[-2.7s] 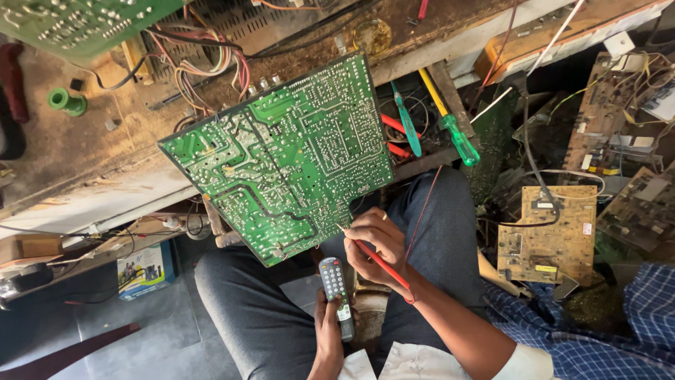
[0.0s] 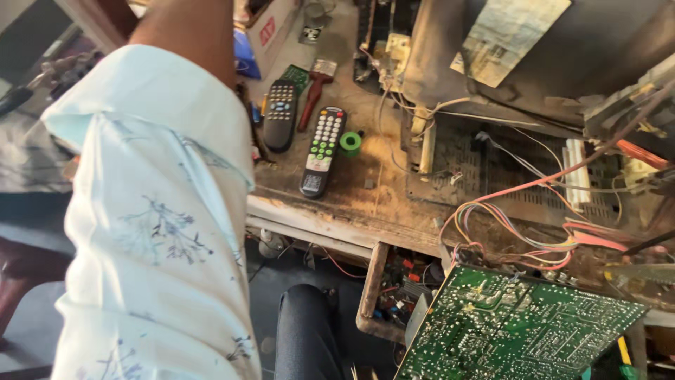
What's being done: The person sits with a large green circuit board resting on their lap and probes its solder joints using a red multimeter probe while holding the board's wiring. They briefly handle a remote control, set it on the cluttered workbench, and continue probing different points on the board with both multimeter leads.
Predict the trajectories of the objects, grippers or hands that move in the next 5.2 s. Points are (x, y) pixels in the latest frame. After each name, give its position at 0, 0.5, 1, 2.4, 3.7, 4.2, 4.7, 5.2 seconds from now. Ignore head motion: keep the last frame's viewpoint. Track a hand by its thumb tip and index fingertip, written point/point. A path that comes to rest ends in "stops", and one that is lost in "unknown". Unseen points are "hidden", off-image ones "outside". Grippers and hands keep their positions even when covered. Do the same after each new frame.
white remote control: hidden hidden (285, 8) outside outside outside stops
left hand: (307, 28)/(291, 13) outside outside outside outside outside outside outside

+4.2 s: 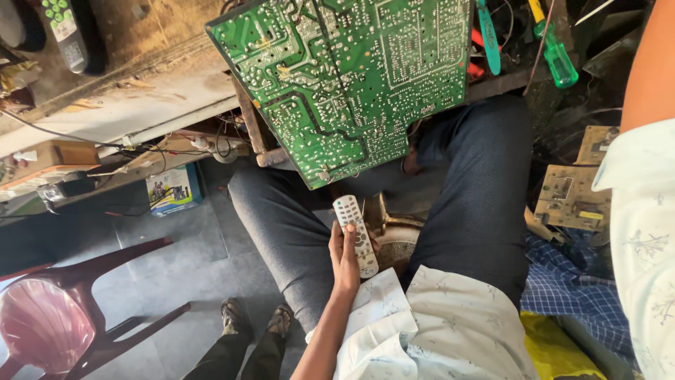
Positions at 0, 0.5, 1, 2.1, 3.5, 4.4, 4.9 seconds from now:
red multimeter probe: hidden (630, 89) (430, 192) (427, 191) (424, 190) (428, 192) (429, 194)
white remote control: (355, 236) (355, 235) (355, 233) (361, 239) (369, 237) stops
left hand: (350, 224)/(358, 223) (349, 223)/(358, 221) (349, 222)/(357, 219) (366, 237)/(363, 227) (368, 231)/(373, 225) (366, 229)/(371, 219) (372, 234)/(374, 224)

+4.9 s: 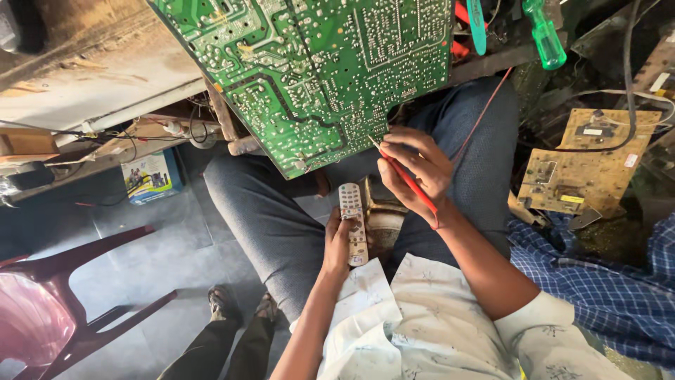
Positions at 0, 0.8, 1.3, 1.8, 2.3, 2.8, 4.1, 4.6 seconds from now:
red multimeter probe: (410, 182) (405, 177) (407, 178) (407, 178) (407, 177) (406, 177) (437, 168) (446, 183)
right hand: (380, 157)/(384, 143) (376, 156)/(381, 141) (376, 156)/(380, 141) (376, 156)/(381, 141) (377, 156)/(380, 141) (376, 156)/(380, 141) (412, 144)/(424, 129) (426, 158)/(437, 148)

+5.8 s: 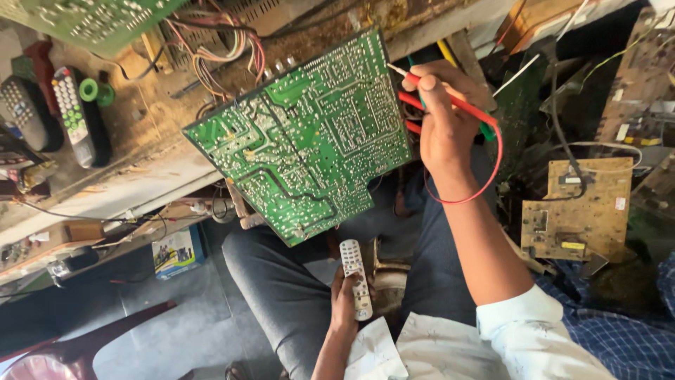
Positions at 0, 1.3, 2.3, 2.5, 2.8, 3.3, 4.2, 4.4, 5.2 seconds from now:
red multimeter probe: (451, 99) (442, 102) (434, 101) (437, 102) stops
right hand: (424, 80)/(417, 73) (415, 82)/(414, 70) stops

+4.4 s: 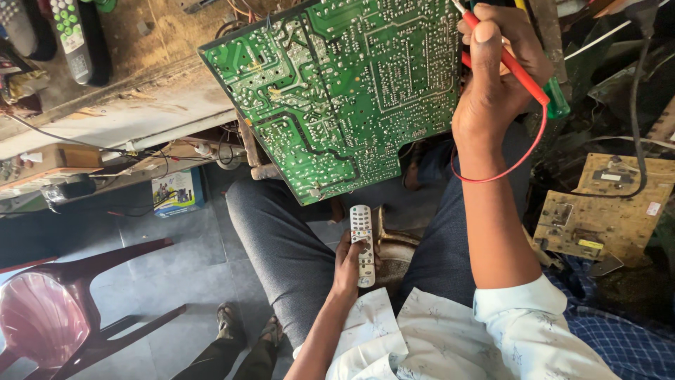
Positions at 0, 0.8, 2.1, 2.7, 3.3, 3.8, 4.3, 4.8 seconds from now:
red multimeter probe: (509, 61) (510, 63) (512, 93) (418, 196) (413, 199) stops
right hand: (485, 32)/(484, 14) (484, 34)/(480, 17) (489, 63)/(488, 45) (392, 175)/(396, 160) (386, 178)/(388, 168) (385, 179)/(386, 169) (385, 174)/(384, 165) (382, 174)/(382, 162)

